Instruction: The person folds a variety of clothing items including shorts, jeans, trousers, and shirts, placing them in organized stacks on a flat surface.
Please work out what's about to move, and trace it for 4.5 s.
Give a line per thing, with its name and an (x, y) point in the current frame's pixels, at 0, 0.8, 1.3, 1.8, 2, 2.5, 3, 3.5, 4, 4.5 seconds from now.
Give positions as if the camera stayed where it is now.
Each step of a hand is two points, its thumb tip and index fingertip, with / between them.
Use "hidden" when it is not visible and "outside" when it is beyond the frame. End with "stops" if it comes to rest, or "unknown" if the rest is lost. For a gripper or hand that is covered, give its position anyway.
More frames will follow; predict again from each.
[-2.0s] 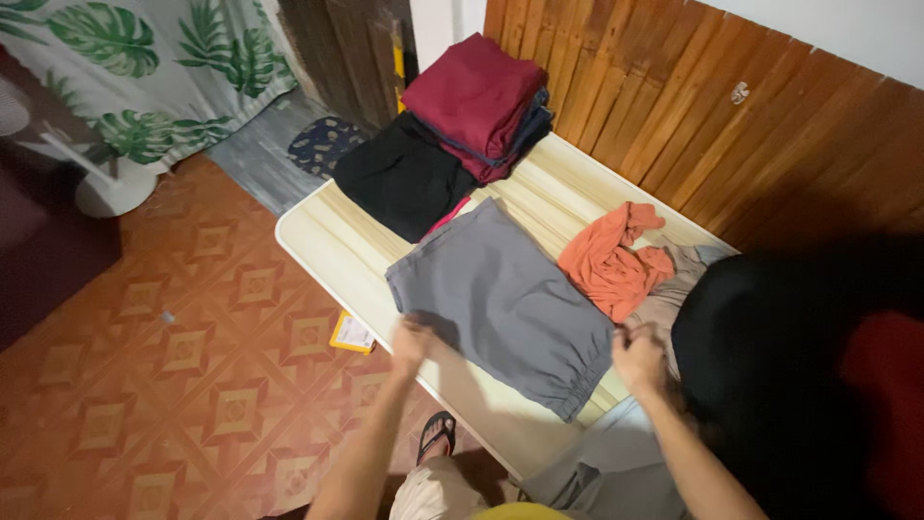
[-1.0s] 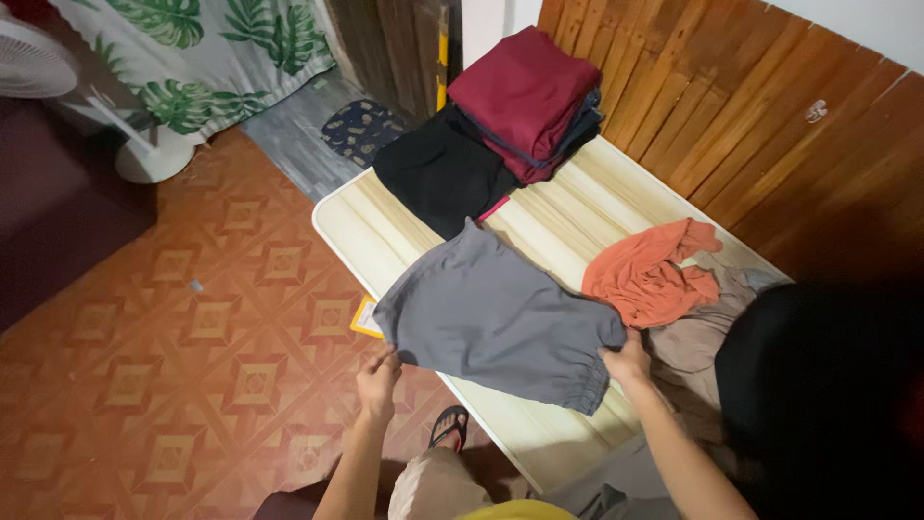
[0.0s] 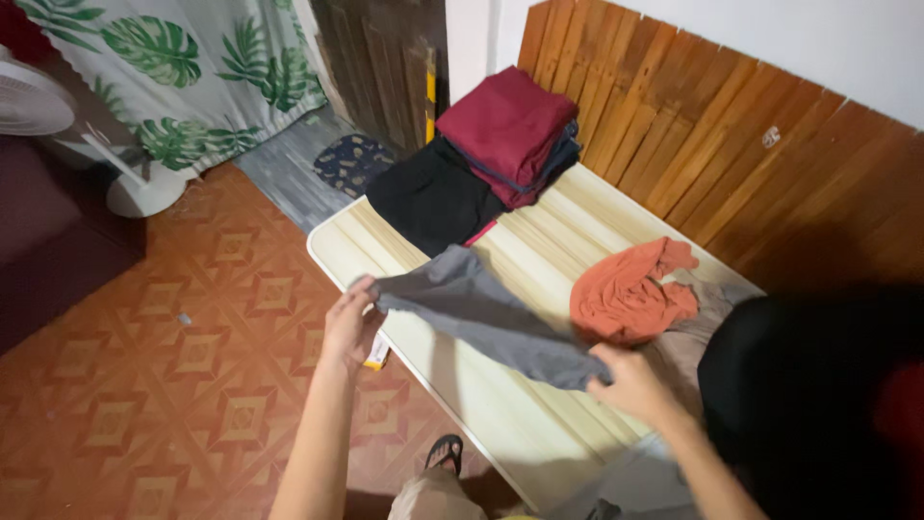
gray shorts: (482, 315) (465, 260) (485, 330) (489, 339) (491, 333) (495, 329) (491, 331) (536, 321) (550, 344) (548, 345)
left hand: (372, 294)/(373, 280) (377, 312)/(365, 292) (389, 406)/(382, 385) (389, 395)/(389, 386) (400, 356)/(397, 352) (403, 345)/(376, 333) (398, 342)/(397, 348) (517, 343)/(503, 320) (504, 358)/(499, 335) (509, 363)/(491, 356)
right hand: (593, 381)/(592, 357) (606, 307)/(595, 291) (599, 392)/(589, 376) (594, 404)/(585, 381) (588, 410)/(581, 372) (532, 416)/(522, 380) (522, 407)/(506, 373) (506, 323)/(501, 324) (593, 360)/(595, 361) (594, 368)/(609, 370)

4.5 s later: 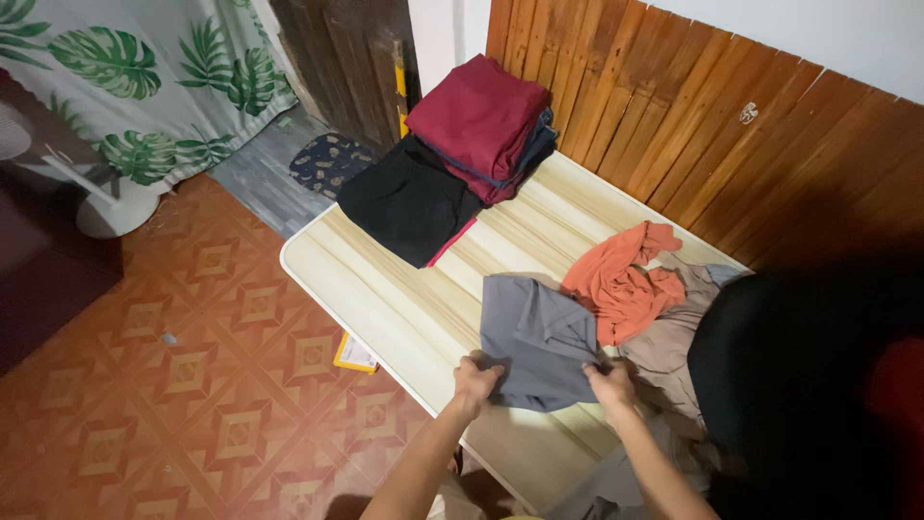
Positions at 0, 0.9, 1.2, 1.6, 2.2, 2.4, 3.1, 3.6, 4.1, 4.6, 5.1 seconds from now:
gray shorts: (537, 344) (520, 359) (533, 371) (494, 357) (490, 353) (492, 355) (423, 220) (415, 206) (411, 206) (397, 205) (397, 205)
left hand: (499, 367)/(481, 360) (452, 325)/(442, 307) (442, 355)/(463, 363) (414, 379)/(436, 379) (424, 331)/(417, 328) (442, 334)/(428, 328) (376, 209)/(389, 194) (417, 176)/(400, 146) (444, 188)/(418, 155) (475, 208)/(452, 168) (552, 287)/(550, 259)
right hand: (586, 363)/(601, 364) (572, 343)/(579, 315) (592, 319)/(583, 322) (520, 275)/(514, 275) (541, 371)/(541, 378) (546, 365)/(564, 362) (473, 230)/(477, 218) (456, 227)/(468, 221) (467, 242)/(482, 226) (517, 234)/(510, 219) (624, 300)/(616, 287)

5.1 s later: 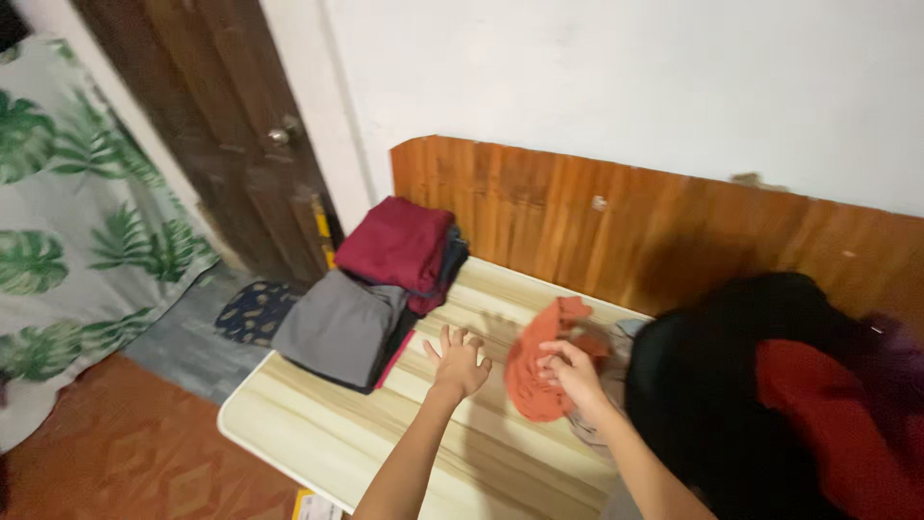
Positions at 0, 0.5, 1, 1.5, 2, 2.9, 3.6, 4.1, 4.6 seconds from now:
red drawstring shorts: (837, 426) (837, 426) (837, 426) (844, 463) (800, 444) (568, 413) (479, 370) (431, 380) (398, 342)
left hand: (489, 365)/(480, 340) (563, 391)/(559, 382) (598, 405)/(596, 391) (661, 400)/(659, 397) (721, 439)/(702, 410) (617, 385)/(602, 354) (502, 383)/(509, 340) (444, 423)/(456, 367) (434, 438)/(381, 400)
right hand: (551, 358)/(542, 348) (644, 388)/(633, 380) (693, 393)/(678, 384) (750, 399)/(757, 381) (761, 397)/(772, 386) (667, 375)/(650, 363) (551, 314)/(523, 305) (428, 323)/(424, 323) (402, 283)/(393, 277)

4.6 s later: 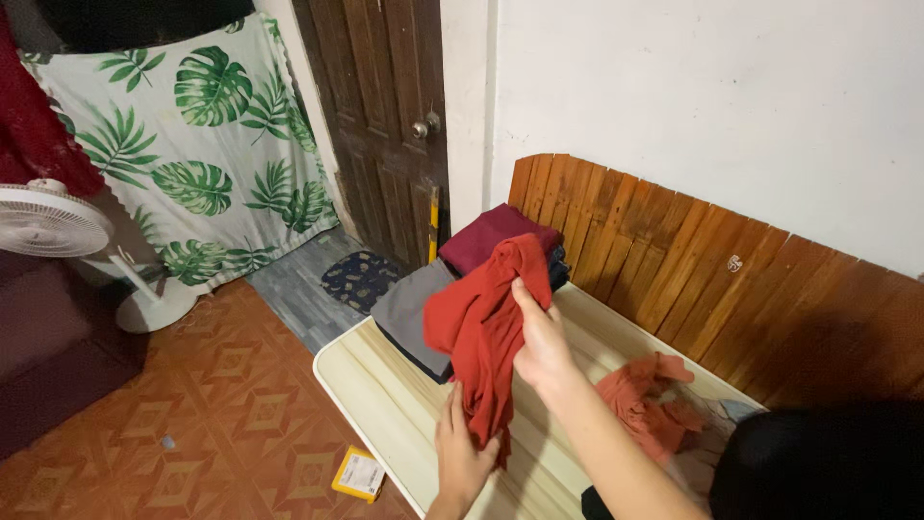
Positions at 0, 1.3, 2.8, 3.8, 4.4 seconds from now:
red drawstring shorts: (484, 335) (516, 365) (511, 396) (520, 398) (514, 403)
left hand: (499, 439)/(460, 384) (449, 438)/(459, 401) (524, 400)/(503, 410) (511, 425)/(512, 427) (425, 448)/(383, 451)
right hand: (519, 280)/(509, 271) (612, 348)/(597, 353) (577, 414)/(577, 386) (586, 451)/(582, 415) (523, 466)/(519, 432)

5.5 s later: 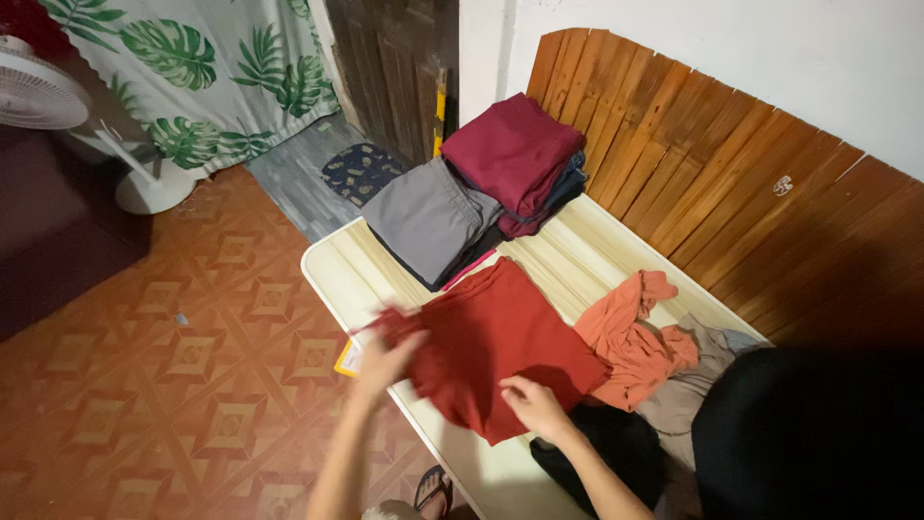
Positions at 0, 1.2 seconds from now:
red drawstring shorts: (488, 350) (510, 354)
left hand: (424, 339)/(414, 332) (471, 360)/(462, 341)
right hand: (504, 395)/(501, 385) (525, 338)/(549, 318)

